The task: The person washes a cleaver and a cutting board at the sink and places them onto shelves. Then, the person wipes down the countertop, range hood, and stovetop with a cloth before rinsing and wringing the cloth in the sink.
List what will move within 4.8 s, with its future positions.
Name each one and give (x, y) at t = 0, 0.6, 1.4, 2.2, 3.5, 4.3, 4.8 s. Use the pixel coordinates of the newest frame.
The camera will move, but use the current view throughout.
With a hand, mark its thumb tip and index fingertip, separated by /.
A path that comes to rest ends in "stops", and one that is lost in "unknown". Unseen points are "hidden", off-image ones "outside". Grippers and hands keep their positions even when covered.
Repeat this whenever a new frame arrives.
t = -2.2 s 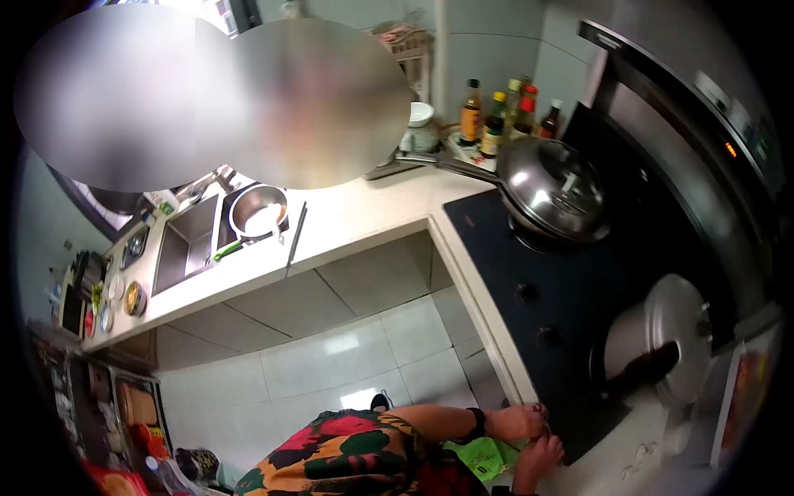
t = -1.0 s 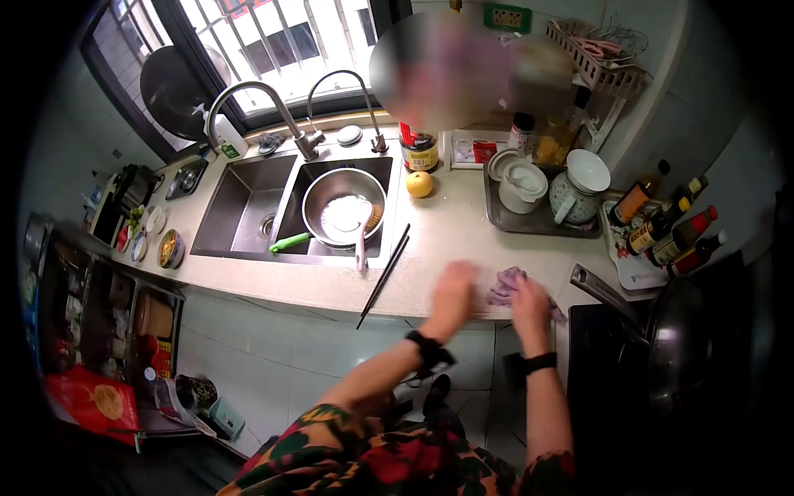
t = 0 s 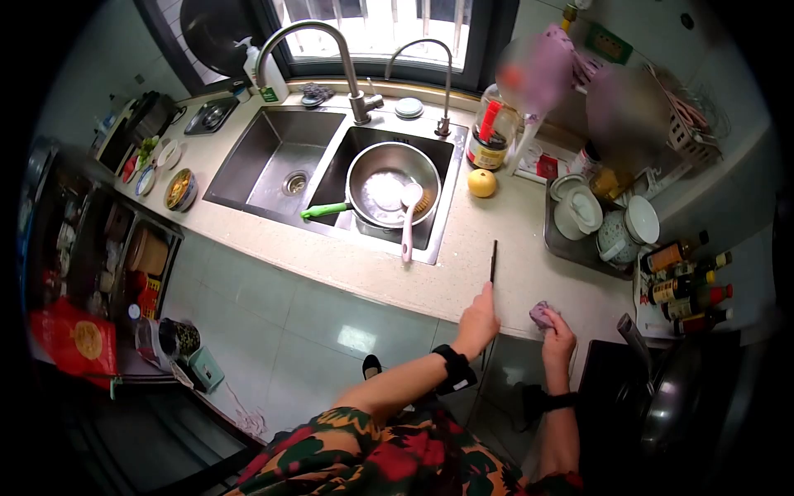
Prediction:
small purple patterned cloth: (542, 315) (457, 283) (338, 247) (252, 198) (288, 129) (298, 166) (283, 169)
left hand: (493, 314)/(490, 283) (455, 325)/(452, 310) (299, 274)/(305, 259) (250, 190)/(255, 186) (281, 127)/(284, 122) (302, 155)/(310, 160) (290, 158)/(296, 163)
right hand: (552, 327)/(545, 309) (465, 295)/(465, 275) (329, 271)/(330, 245) (347, 115)/(350, 115) (282, 146)/(287, 129) (288, 154)/(294, 155) (279, 154)/(283, 143)

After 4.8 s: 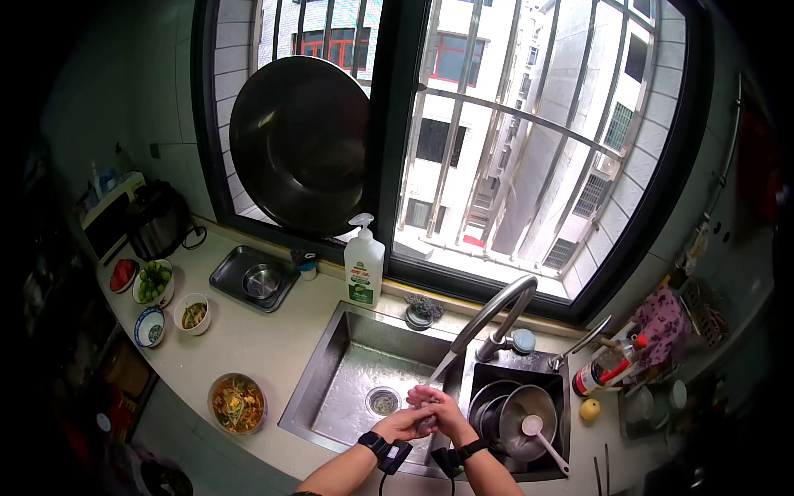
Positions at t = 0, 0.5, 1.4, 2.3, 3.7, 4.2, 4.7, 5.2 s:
small purple patterned cloth: (426, 419) hidden hidden (459, 453) (499, 350) (500, 372) (441, 396) (429, 379)
round pale blue sink drain cover: (522, 341) (522, 341) (522, 341) (522, 341) (524, 339) (542, 344) stops
left hand: (432, 407)/(436, 410) (436, 427)/(429, 428) (435, 441)/(434, 434) (458, 458)/(455, 440) (465, 403)/(458, 392) (463, 404)/(459, 394) (440, 392)/(438, 388) (433, 387)/(423, 385)
right hand: (423, 405)/(418, 386) (414, 402)/(408, 391) (423, 410)/(418, 397) (474, 378)/(471, 372) (499, 360)/(499, 349) (506, 371)/(506, 368) (503, 320)/(508, 320) (434, 400)/(430, 388)

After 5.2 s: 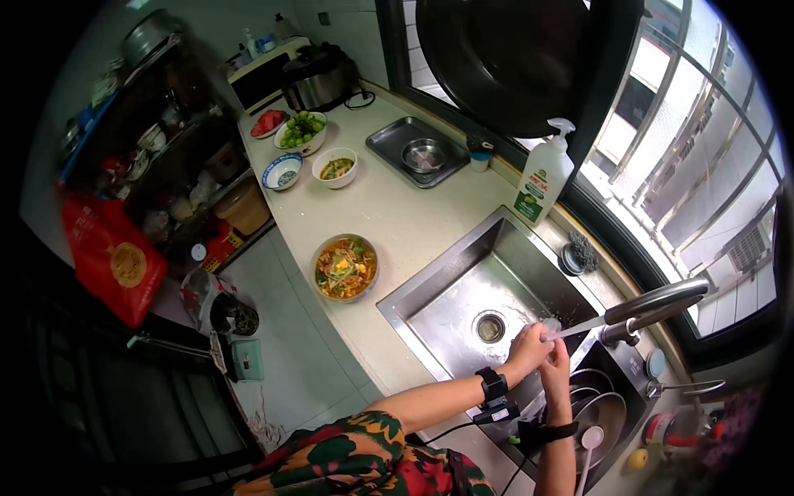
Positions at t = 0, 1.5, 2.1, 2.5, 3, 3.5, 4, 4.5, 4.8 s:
small purple patterned cloth: (550, 331) hidden (518, 377) (542, 391) (480, 419) (414, 341) (374, 324) (381, 282) (438, 259)
bowl of noodles with egg and vegetables: (345, 268) (345, 268) (345, 268) (345, 268) (345, 268) (345, 268) (345, 268) (343, 237) (345, 214)
left hand: (549, 341)/(542, 333) (525, 391)/(533, 371) (522, 397)/(514, 386) (535, 413)/(545, 406) (462, 427)/(468, 420) (408, 357)/(409, 343) (325, 292)/(337, 288) (327, 255)/(339, 253) (328, 232)/(342, 236)
right hand: (541, 355)/(544, 340) (520, 361)/(518, 345) (531, 366)/(522, 366) (638, 336)/(637, 330) (652, 303)/(643, 300) (476, 387)/(484, 369) (374, 327)/(380, 303) (368, 296)/(371, 279) (425, 269)/(432, 253)

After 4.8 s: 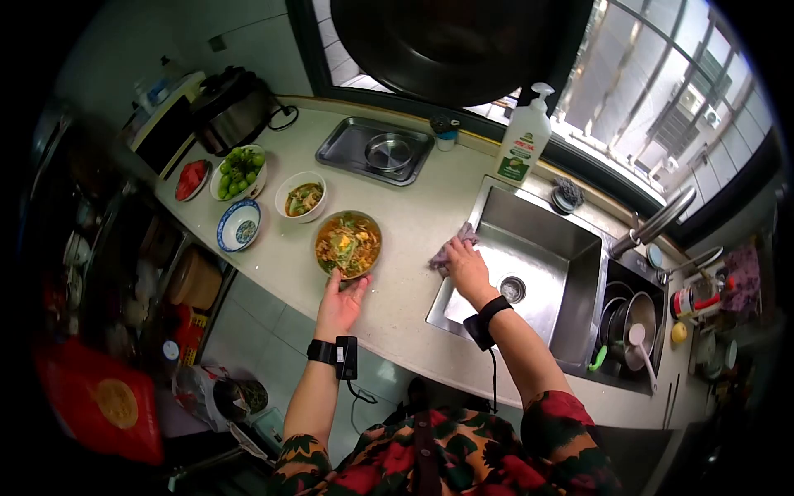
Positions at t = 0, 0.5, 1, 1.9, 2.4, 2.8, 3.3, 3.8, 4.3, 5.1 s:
small purple patterned cloth: (453, 249) (463, 319) (550, 350) (530, 362) (499, 298) (555, 307) (707, 285) (709, 256) stops
pair of black chopsticks: (671, 402) (671, 402) (671, 402) (671, 402) (671, 402) (671, 402) (671, 402) (669, 402) (658, 397) (485, 362)
left hand: (336, 271)/(349, 268) (461, 316)/(466, 316) (540, 343)/(544, 335) (519, 373)/(524, 367) (479, 291)/(484, 288) (528, 313)/(530, 301) (719, 251)/(718, 249) (707, 263)/(705, 247) (661, 345)/(661, 331) (489, 378)/(503, 373)
right hand: (450, 264)/(449, 247) (487, 306)/(485, 306) (595, 358)/(595, 344) (563, 382)/(564, 375) (555, 273)/(549, 271) (618, 293)/(614, 291) (735, 298)/(731, 298) (678, 390)/(683, 384) (665, 401)/(666, 396) (499, 431)/(495, 429)

